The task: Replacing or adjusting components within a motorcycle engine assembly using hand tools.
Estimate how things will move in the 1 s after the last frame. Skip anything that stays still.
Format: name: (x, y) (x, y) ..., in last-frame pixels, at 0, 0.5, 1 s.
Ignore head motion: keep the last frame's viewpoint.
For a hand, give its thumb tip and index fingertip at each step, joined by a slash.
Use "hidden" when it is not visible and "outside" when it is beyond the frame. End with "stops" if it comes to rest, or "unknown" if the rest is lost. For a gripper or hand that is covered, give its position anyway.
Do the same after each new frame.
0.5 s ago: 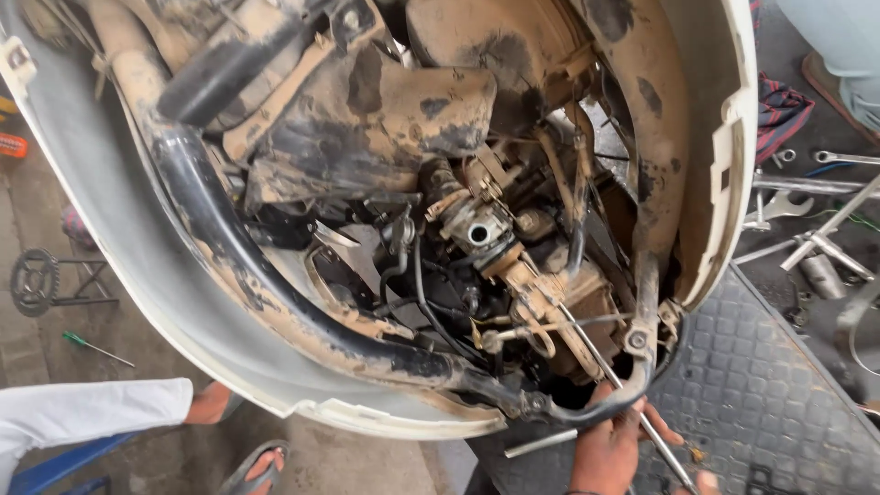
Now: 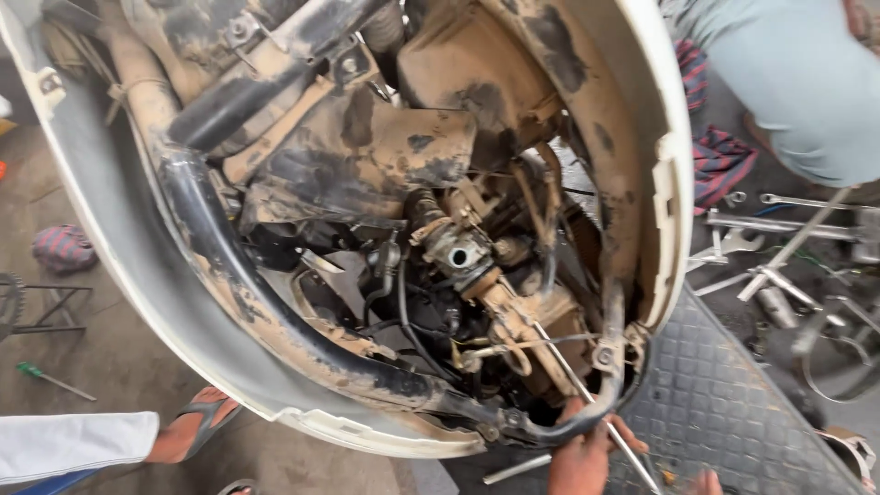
left hand: (605, 410)/(608, 399) (610, 411)/(616, 412) (615, 416)/(623, 419)

